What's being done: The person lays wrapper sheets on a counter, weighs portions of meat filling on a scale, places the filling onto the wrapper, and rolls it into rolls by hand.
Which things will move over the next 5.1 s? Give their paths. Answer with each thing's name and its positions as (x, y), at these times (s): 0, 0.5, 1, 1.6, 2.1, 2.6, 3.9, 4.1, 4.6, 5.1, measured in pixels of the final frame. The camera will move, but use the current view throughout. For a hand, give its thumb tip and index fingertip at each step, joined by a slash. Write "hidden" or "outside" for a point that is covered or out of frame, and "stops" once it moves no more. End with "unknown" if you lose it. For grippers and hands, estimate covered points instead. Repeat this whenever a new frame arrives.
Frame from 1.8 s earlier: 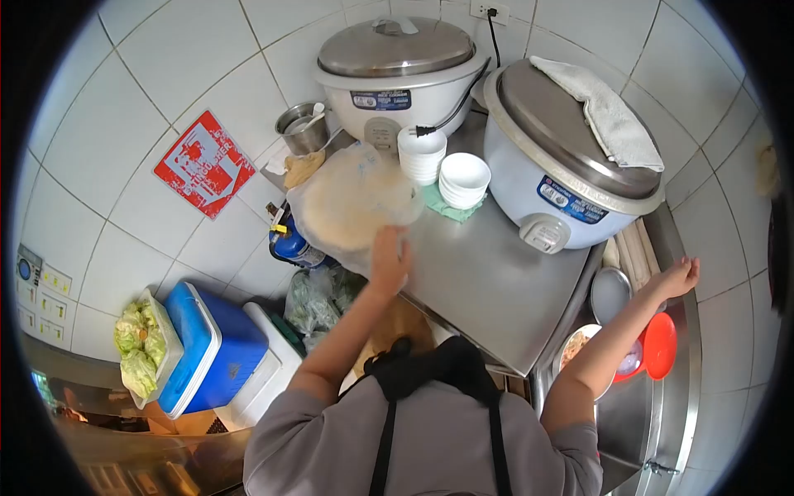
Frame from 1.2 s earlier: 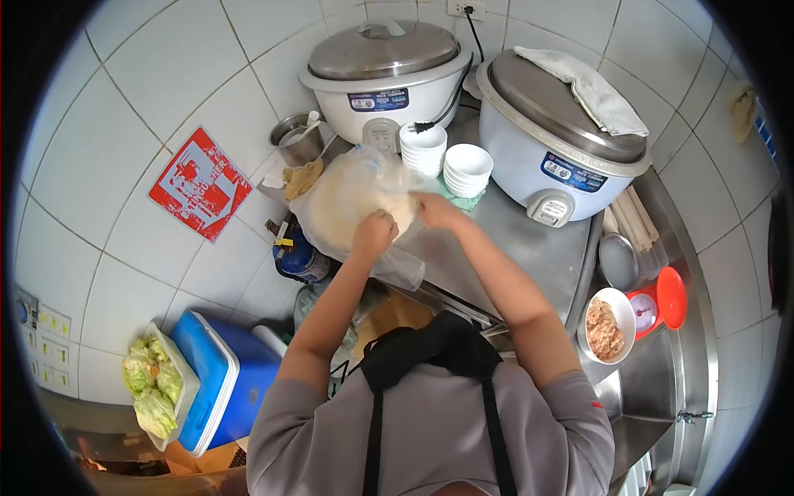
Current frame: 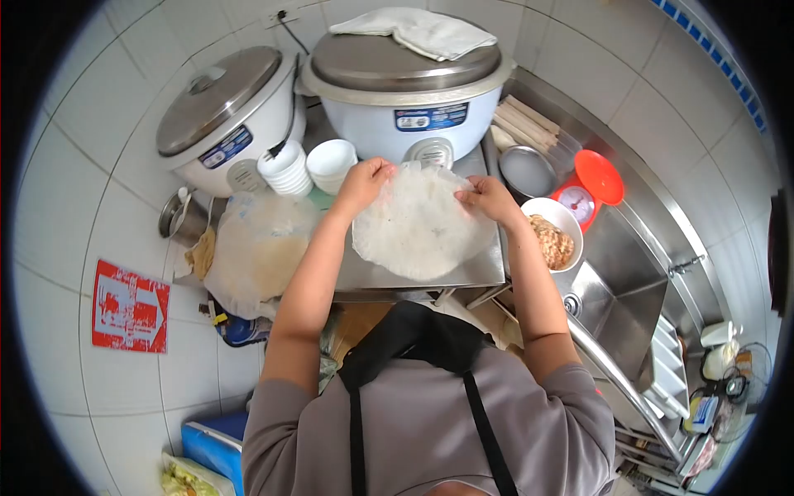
thin round wrapper sheet: (419, 221) (437, 225) (419, 210) (443, 241) (434, 230) stops
left hand: (391, 168)/(389, 172) (397, 246)/(396, 243) (360, 209)/(359, 200) (409, 265)/(408, 247) (392, 229)/(390, 217) (391, 249)/(391, 241) stops
right hand: (456, 195)/(457, 196) (492, 255)/(483, 241) (441, 180)/(438, 181) (470, 226)/(464, 216) (512, 215)/(528, 211) (508, 229)/(515, 227) (603, 172)/(602, 165) (564, 220)/(561, 215) (526, 222)/(527, 221) (521, 233)/(518, 232)

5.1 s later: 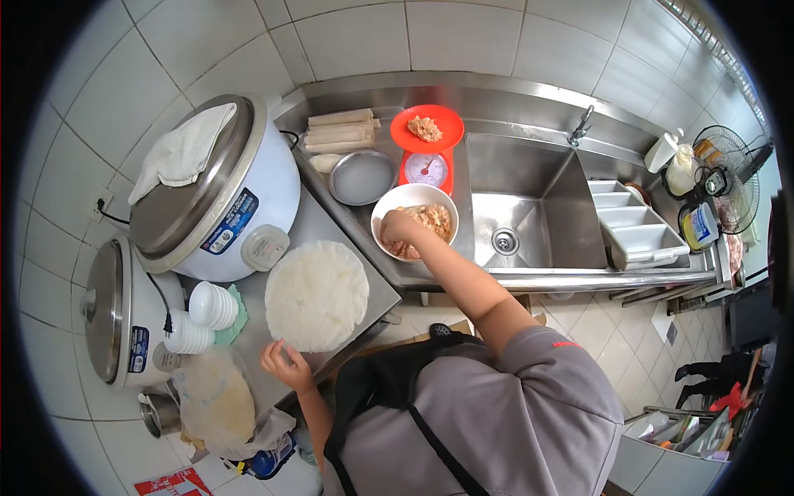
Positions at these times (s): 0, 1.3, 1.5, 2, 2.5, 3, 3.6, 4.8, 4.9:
right hand: (389, 239)/(388, 238) (430, 98)/(426, 95) (424, 92)/(421, 90) (429, 112)/(421, 108) (405, 175)/(398, 175) (428, 225)/(428, 224) (423, 117)/(425, 115) (414, 124)/(416, 113) (409, 124)/(416, 115)

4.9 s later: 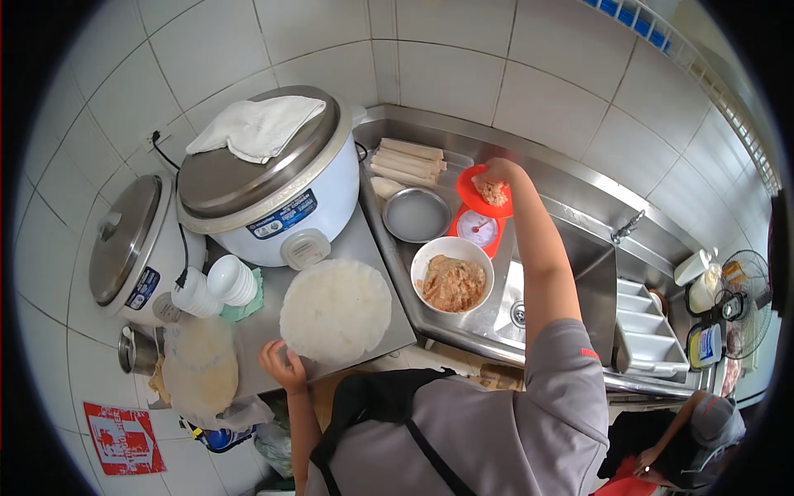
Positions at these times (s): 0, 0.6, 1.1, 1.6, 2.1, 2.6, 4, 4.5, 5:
portion of ground meat filling: (490, 191) (490, 191) (490, 191) (490, 191) (490, 191) (486, 192) (475, 198) (404, 229) (328, 316)
left hand: (288, 352)/(282, 344) (290, 349)/(284, 342) (288, 350)/(283, 342) (287, 350)/(280, 343) (290, 351)/(283, 343) (289, 351)/(282, 343) (289, 352)/(284, 345) (286, 351)/(280, 344) (320, 318)/(318, 311)
right hand: (477, 181)/(485, 173) (494, 179)/(493, 177) (492, 167)/(494, 165) (464, 264)/(452, 259) (493, 198)/(496, 188) (479, 197)/(475, 184) (462, 196)/(466, 196) (397, 227)/(389, 218) (333, 320)/(323, 309)

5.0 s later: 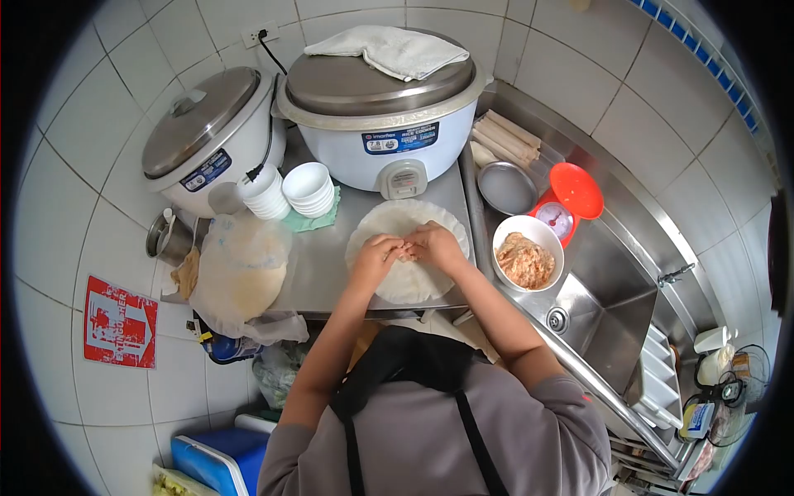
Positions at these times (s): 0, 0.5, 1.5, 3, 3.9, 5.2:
portion of ground meat filling: (407, 252) (406, 252) (389, 257) (420, 246) (424, 252) (427, 248)
left hand: (400, 250)/(400, 243) (409, 262)/(407, 237) (382, 266)/(381, 249) (419, 250)/(416, 244) (435, 253)/(433, 245) (423, 257)/(423, 242)
right hand: (411, 257)/(404, 243) (413, 260)/(411, 240) (393, 261)/(393, 250) (429, 255)/(429, 239) (438, 257)/(439, 242) (445, 255)/(445, 245)

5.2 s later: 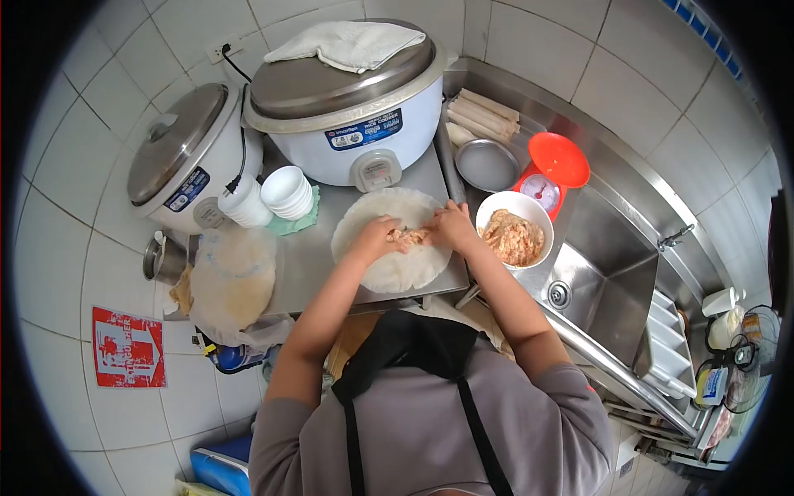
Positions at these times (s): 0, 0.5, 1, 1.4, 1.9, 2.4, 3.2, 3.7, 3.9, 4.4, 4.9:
portion of ground meat filling: (408, 236) (384, 239) (384, 240) (385, 241) (387, 241) (395, 239) (387, 241) hidden hidden hidden hidden
left hand: (405, 246)/(403, 230) (380, 254)/(375, 236) (363, 256)/(363, 240) (354, 257)/(355, 241) (367, 251)/(365, 232) (392, 243)/(392, 237) (400, 270)/(394, 262) (373, 239)/(368, 237) (370, 223)/(368, 218) (381, 200)/(383, 215) (377, 195)/(391, 213)
right hand: (427, 241)/(427, 230) (387, 246)/(388, 237) (374, 251)/(373, 236) (426, 247)/(423, 230) (420, 248)/(417, 229) (409, 249)/(406, 232) (431, 258)/(422, 248) (434, 222)/(425, 216) (428, 207)/(420, 194) (368, 257)/(372, 251) (369, 266)/(370, 254)

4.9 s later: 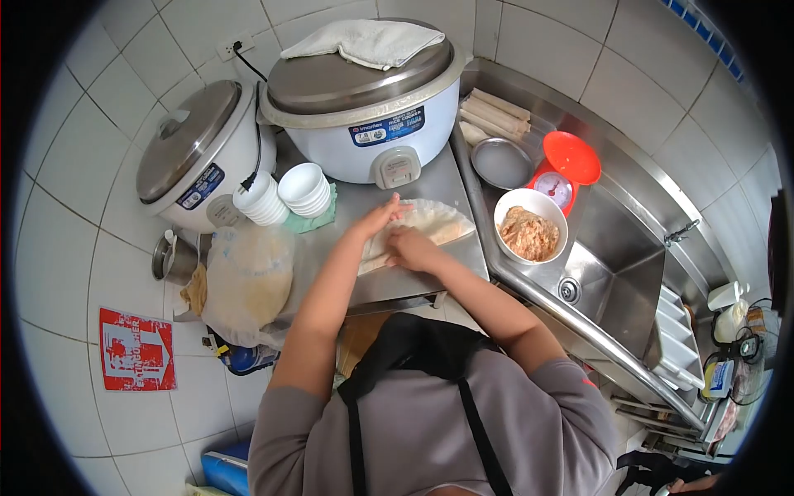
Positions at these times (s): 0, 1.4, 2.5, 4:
left hand: (397, 192)/(410, 210) (399, 272)/(390, 257) (405, 262)/(403, 254) (388, 260)/(381, 246)
right hand: (390, 263)/(391, 251) (465, 252)/(463, 240) (461, 229)/(460, 225) (502, 171)/(513, 183)

